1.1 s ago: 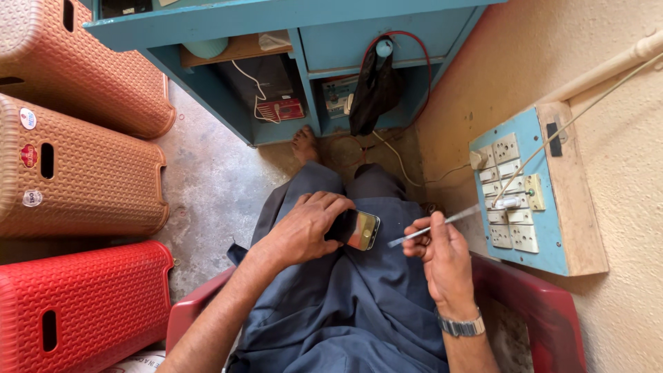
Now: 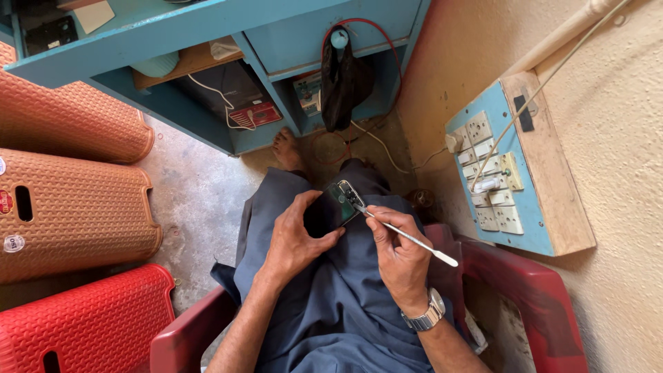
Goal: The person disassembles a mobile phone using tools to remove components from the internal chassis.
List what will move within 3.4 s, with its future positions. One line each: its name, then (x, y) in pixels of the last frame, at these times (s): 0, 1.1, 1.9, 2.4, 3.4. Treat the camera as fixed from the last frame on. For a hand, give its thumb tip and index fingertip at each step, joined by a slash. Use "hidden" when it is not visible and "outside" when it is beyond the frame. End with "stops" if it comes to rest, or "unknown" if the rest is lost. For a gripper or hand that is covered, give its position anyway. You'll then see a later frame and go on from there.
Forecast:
black smartphone: (333, 209) (331, 212) (330, 212) (333, 209) (344, 217)
thin metal pry tool: (405, 235) (394, 242) (399, 240) (426, 229) (386, 193)
left hand: (341, 231)/(316, 192) (336, 232)/(318, 192) (335, 231)/(317, 191) (336, 231)/(317, 191) (341, 245)/(328, 197)
right hand: (371, 222)/(377, 213) (361, 223)/(369, 216) (363, 223)/(368, 215) (385, 220)/(387, 213) (379, 209)/(375, 217)

